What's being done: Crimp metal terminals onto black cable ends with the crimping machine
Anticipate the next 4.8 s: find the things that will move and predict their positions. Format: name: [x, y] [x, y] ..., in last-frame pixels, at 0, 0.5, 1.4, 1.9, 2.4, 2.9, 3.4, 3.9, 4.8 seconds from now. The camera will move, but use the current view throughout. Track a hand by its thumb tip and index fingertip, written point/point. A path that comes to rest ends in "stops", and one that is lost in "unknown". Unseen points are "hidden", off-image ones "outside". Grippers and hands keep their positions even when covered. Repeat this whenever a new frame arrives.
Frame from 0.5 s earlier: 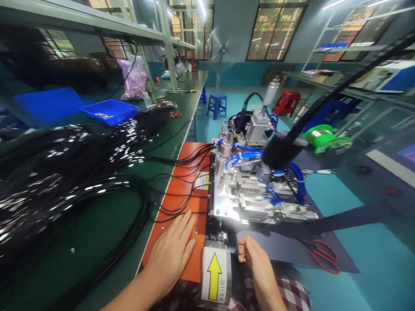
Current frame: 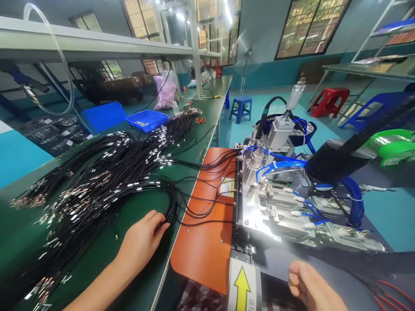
black cable: [167, 220] [185, 207] [203, 232] [193, 246] [201, 248] stops
left hand: [165, 222]/[163, 226] [187, 206]/[193, 199] [187, 214]/[177, 225] [237, 279]/[247, 273] [264, 279]/[265, 276] [267, 271]/[264, 281] [267, 269]/[263, 279] [266, 269]/[263, 279] [269, 267]/[258, 272]

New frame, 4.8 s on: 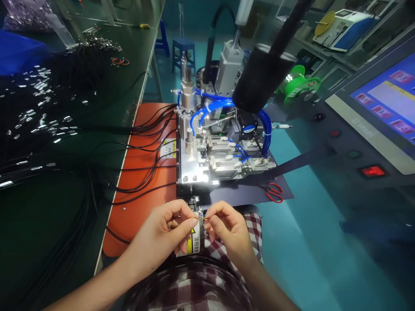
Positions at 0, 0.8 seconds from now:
right hand: [209, 216]/[208, 220] [205, 224]/[206, 223]

